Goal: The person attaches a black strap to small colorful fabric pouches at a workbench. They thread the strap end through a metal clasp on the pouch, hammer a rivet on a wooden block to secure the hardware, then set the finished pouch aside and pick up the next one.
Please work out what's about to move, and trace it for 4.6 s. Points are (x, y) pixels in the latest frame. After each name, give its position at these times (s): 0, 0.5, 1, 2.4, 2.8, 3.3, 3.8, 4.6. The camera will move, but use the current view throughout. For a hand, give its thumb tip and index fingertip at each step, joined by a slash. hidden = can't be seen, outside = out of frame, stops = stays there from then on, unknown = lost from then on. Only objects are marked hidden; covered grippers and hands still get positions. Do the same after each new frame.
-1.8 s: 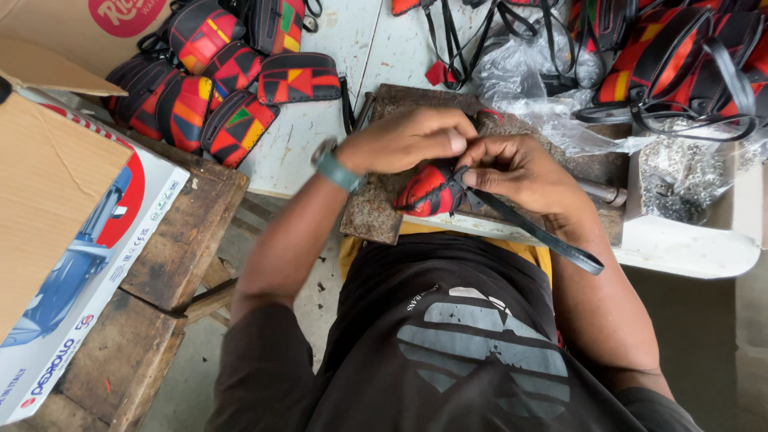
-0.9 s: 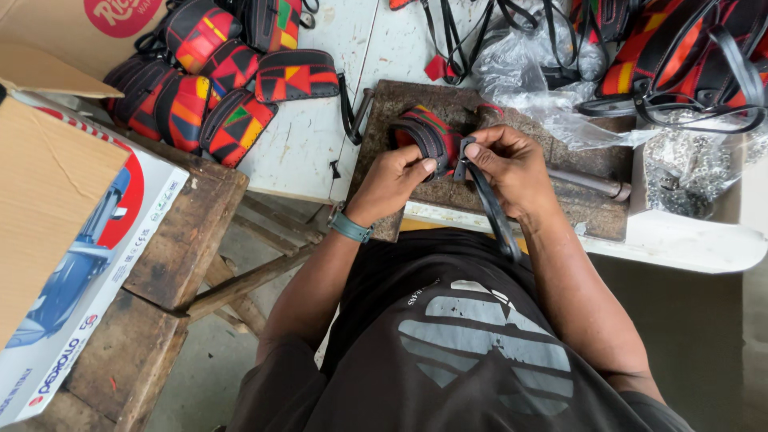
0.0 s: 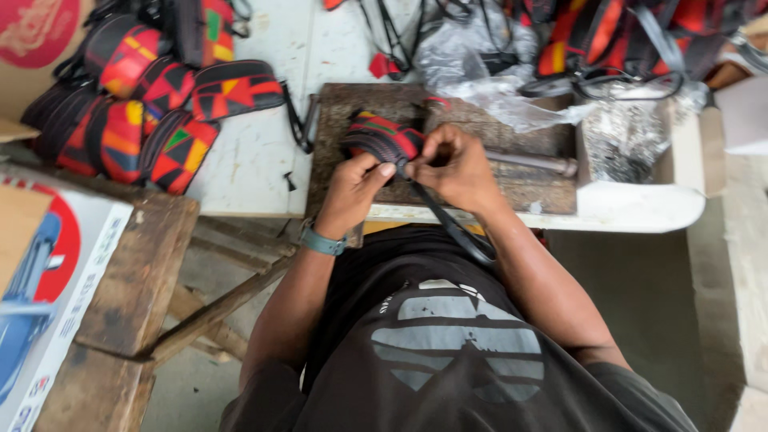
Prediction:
red patterned fabric pouch: (384, 139) (397, 148) (392, 148) (440, 108) (444, 107) (430, 132) (437, 147) (437, 148)
black wrist strap with clasp: (450, 224) (424, 238) (424, 238) (483, 220) (494, 211) (499, 230) (377, 52) (390, 51)
left hand: (391, 166)/(392, 173) (392, 179)/(397, 167) (383, 175)/(390, 164) (457, 150)/(454, 150) (468, 158)/(459, 157) (469, 196)/(468, 189) (396, 130)/(413, 124) (437, 151)/(438, 135)
right hand: (409, 168)/(431, 156) (604, 142)/(613, 138) (615, 153)/(615, 156) (469, 156)/(510, 137) (480, 161)/(524, 145) (483, 190)/(487, 157) (466, 156)/(482, 126) (446, 135)/(451, 119)

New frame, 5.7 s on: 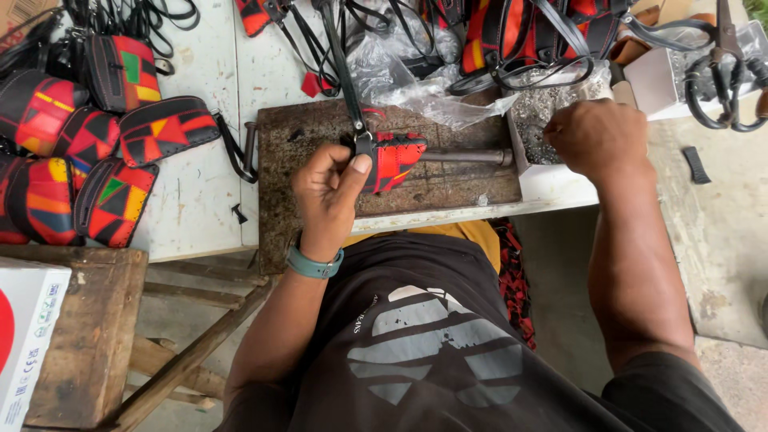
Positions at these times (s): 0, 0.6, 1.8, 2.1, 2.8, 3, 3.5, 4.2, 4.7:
red patterned fabric pouch: (390, 161) (385, 150) (387, 134) (370, 146) (389, 155) (392, 157) (384, 154) (389, 192) (385, 189)
black wrist strap with clasp: (340, 66) (329, 55) (343, 67) (368, 63) (423, 46) (383, 70) (365, 69) (372, 96) (373, 81)
left hand: (363, 160)/(359, 170) (363, 146)/(363, 150) (388, 168)/(382, 157) (395, 184)/(393, 170) (386, 171)/(389, 167) (385, 174)/(388, 168) (391, 177)/(389, 172) (370, 169)/(370, 172) (367, 169)/(369, 172)
right hand: (555, 125)/(566, 129) (553, 113)/(564, 112) (401, 158)/(438, 135) (410, 168)/(437, 113) (401, 165)/(429, 133) (400, 165)/(422, 132) (401, 173)/(411, 163) (384, 168)/(392, 160) (382, 168)/(394, 162)

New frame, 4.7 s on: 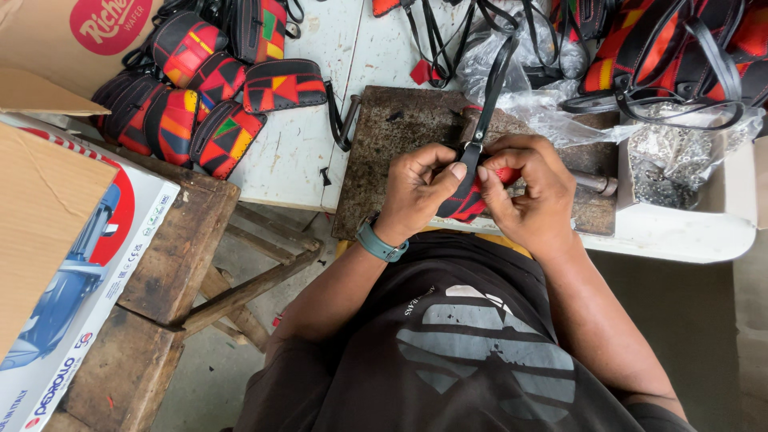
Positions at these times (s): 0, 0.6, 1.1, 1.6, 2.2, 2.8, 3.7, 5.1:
red patterned fabric pouch: (475, 192) (481, 181) (485, 165) (497, 135) (489, 137) (486, 171) (472, 226) (377, 245)
black wrist strap with clasp: (496, 84) (499, 73) (502, 68) (491, 61) (498, 66) (660, 73) (581, 74) (446, 185)
left hand: (460, 169)/(461, 171) (467, 164)/(458, 167) (479, 157)/(470, 161) (490, 167)/(484, 157) (487, 174)/(482, 162) (512, 216)/(511, 203) (471, 195)/(466, 195) (385, 224)/(378, 223)
right hand: (481, 170)/(495, 167) (498, 156)/(510, 158) (490, 172)/(535, 165) (507, 169)/(555, 160) (503, 170)/(553, 155) (529, 204)/(562, 148) (501, 262)/(514, 203) (394, 248)/(396, 232)

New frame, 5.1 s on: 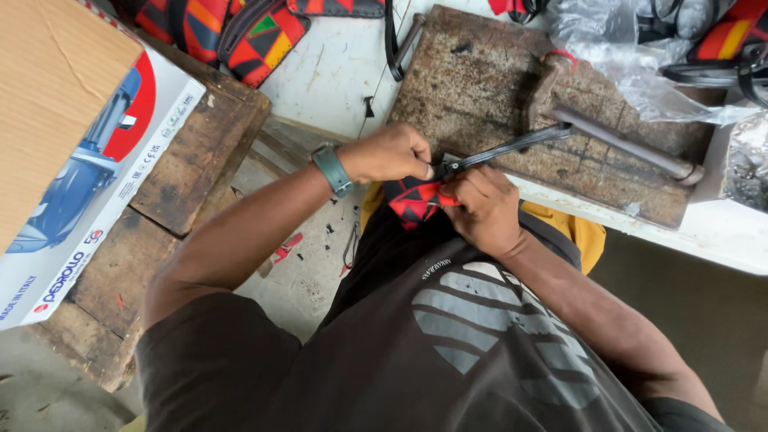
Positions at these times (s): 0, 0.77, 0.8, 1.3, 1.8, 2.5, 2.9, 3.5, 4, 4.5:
red patterned fabric pouch: (416, 198) (400, 192) (400, 192) (404, 186) (401, 188) (413, 199) (423, 198) (418, 197) (421, 198) (412, 202)
black wrist strap with clasp: (510, 146) (496, 157) (496, 157) (502, 155) (498, 156) (494, 153) (502, 155) (491, 157) (493, 157) (501, 167)
metal hammer: (606, 136) (606, 136) (606, 136) (606, 136) (606, 136) (606, 136) (579, 121) (585, 120) (595, 118) (609, 159)
metal rivet punch: (408, 40) (408, 40) (408, 40) (405, 54) (399, 36) (409, 160) (421, 164) (425, 157) (424, 158) (407, 141)
left hand: (428, 177)/(419, 174) (410, 167)/(393, 153) (409, 168)/(391, 153) (423, 51)/(409, 46) (409, 28)/(404, 23) (413, 175)/(415, 162) (418, 179)/(421, 161) (417, 176)/(419, 161) (420, 176)/(417, 162) (413, 157)/(415, 147)
right hand: (436, 205)/(443, 189) (426, 213)/(417, 179) (425, 212)/(417, 179) (430, 212)/(420, 180) (430, 217)/(420, 183) (432, 226)/(427, 194) (562, 131)/(588, 120) outside (587, 143)/(609, 106) (538, 186)/(548, 131)

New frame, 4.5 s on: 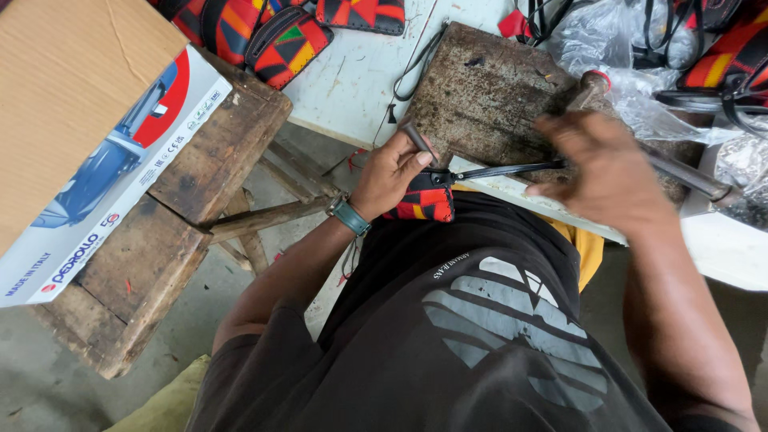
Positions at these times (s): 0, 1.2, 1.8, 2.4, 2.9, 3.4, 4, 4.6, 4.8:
red patterned fabric pouch: (424, 199) (408, 191) (423, 198) (425, 201) (424, 194) (425, 202) (427, 196) (423, 192) (415, 201)
black wrist strap with clasp: (510, 169) (362, 123) (356, 146) (350, 167) (347, 162) (350, 169) (349, 164) (346, 160) (340, 163)
metal hammer: (648, 154) (648, 154) (648, 154) (648, 154) (628, 110) outside (612, 107) (651, 148) (651, 148)
metal rivet punch: (420, 143) (381, 154) (414, 157) (429, 166) (429, 160) (435, 165) (427, 160) (404, 136) (394, 136)
left hand: (426, 156)/(429, 148) (380, 170)/(381, 166) (427, 166)/(425, 154) (430, 182)/(432, 162) (430, 176)/(427, 164) (432, 183)/(437, 163) (431, 172)/(425, 162) (417, 146)/(408, 145) (408, 140)/(404, 144)
right hand: (544, 188)/(555, 136) (424, 225)/(412, 206) (428, 228)/(411, 202) (463, 214)/(470, 170) (613, 130)/(641, 113) (733, 102)/(766, 102) (607, 141)/(639, 109) (483, 211)/(478, 172) (430, 213)/(409, 202)

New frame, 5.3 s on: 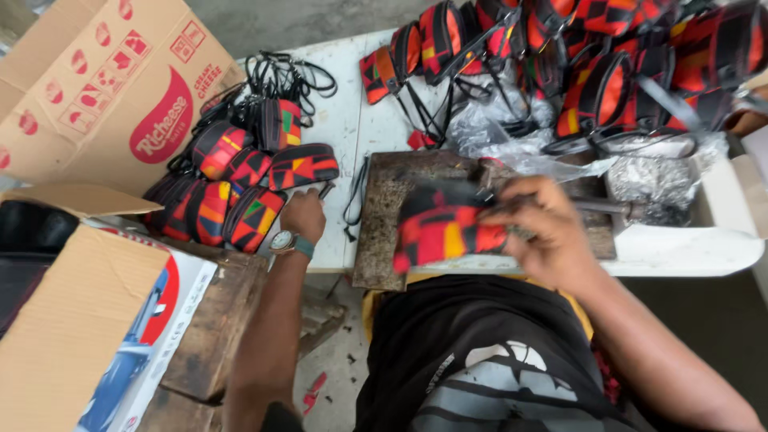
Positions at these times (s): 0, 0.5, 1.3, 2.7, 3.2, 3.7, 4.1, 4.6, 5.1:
red patterned fabric pouch: (446, 228) (442, 216) (451, 215) hidden hidden (659, 63) stops
black wrist strap with clasp: (367, 262) (428, 215) (607, 209) hidden hidden outside outside hidden hidden
black wrist strap with clasp: (356, 194) (356, 194) (356, 194) (356, 194) (356, 194) (370, 194) (383, 194) (402, 193) (445, 216)
small black leather tab: hidden hidden hidden hidden hidden hidden hidden (539, 89) (498, 158)
left hand: (319, 191)/(312, 185) (420, 218)/(409, 188) (433, 220)/(424, 188) (418, 233)/(414, 223) (358, 134)/(358, 135) (378, 155)/(373, 154) (365, 157)/(363, 153) (403, 151)/(404, 137) (446, 172)/(441, 164)
right hand: (494, 232)/(486, 219) (493, 236)/(506, 197) (520, 209)/(512, 202) (710, 226)/(720, 221) (711, 294)/(720, 291) (757, 151)/outside (536, 121)/(532, 116) (535, 95)/(539, 91) (514, 168)/(514, 157)

